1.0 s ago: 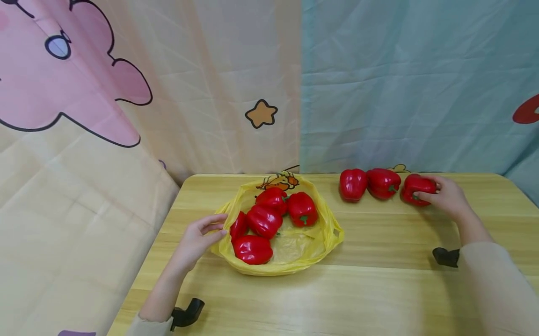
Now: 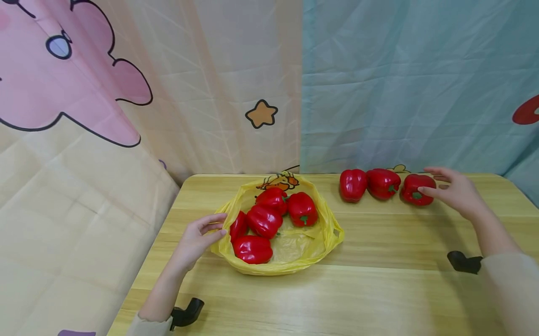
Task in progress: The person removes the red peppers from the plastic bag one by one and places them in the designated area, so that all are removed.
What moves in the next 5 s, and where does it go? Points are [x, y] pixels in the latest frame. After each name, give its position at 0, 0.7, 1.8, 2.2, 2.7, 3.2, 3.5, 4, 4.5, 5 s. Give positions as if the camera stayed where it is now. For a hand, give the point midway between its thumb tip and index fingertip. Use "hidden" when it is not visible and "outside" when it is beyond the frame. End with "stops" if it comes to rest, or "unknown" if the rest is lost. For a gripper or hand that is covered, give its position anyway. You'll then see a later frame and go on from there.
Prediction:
right hand: [420, 178] [388, 184] unknown

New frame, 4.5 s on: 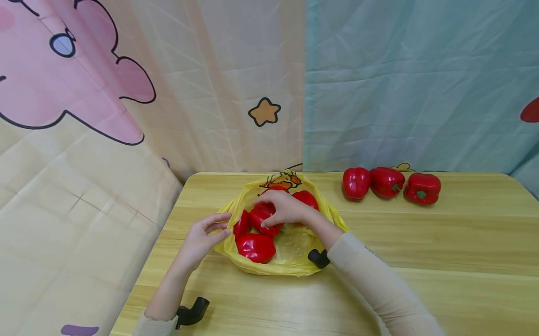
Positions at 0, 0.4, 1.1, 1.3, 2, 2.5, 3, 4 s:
red bell pepper: [266, 219] [266, 219] [266, 223] [266, 222] [266, 222] [266, 222] [266, 220] [277, 207]
right hand: [255, 215] [254, 220] [254, 226] [258, 227] [261, 229] [261, 229] [261, 226] [272, 213]

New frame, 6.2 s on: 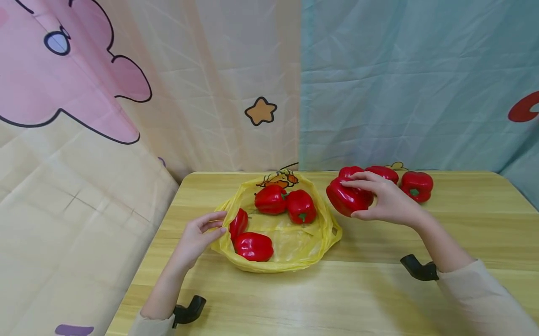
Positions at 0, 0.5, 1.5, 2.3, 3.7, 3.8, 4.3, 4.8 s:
red bell pepper: [349, 197] [366, 210] [366, 215] [363, 211] stops
right hand: [348, 203] [364, 213] [363, 215] [358, 210] [350, 198] [346, 199] [321, 210] [292, 221]

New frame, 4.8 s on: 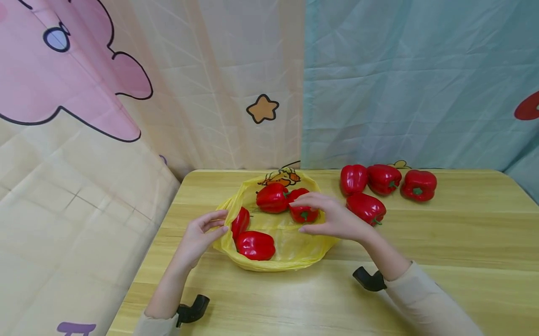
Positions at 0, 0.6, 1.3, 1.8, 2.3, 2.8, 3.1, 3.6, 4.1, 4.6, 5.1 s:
right hand: [294, 221] [274, 229] [257, 214] [250, 212] [248, 212] [246, 217] [245, 225] [246, 239] [246, 245] stops

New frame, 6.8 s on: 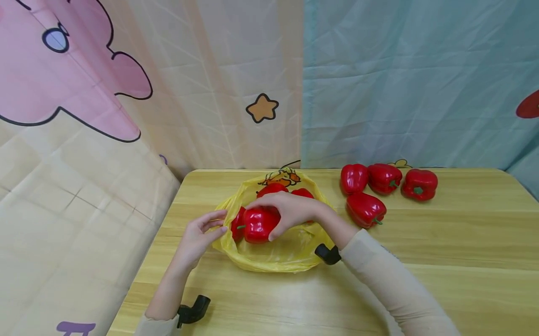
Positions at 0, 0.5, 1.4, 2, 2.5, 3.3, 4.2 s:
red bell pepper: [260, 224] [265, 215] [294, 206] [317, 202] [340, 201] [381, 205] [413, 209]
right hand: [255, 225] [260, 216] [290, 207] [314, 202] [340, 202] [379, 206] [415, 209]

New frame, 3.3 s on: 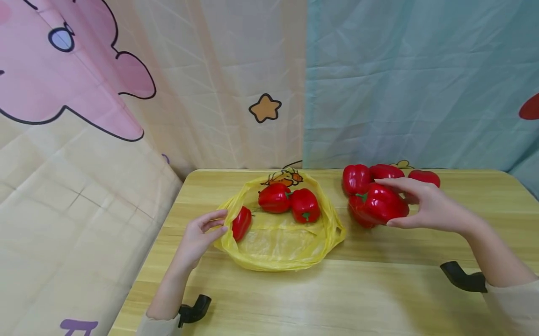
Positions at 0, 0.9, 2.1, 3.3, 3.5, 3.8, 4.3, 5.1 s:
red bell pepper: [383, 205] [416, 209] [414, 216] [408, 212] stops
right hand: [382, 206] [417, 209] [416, 212] [409, 205] [409, 205] [411, 204] [411, 191] [331, 176]

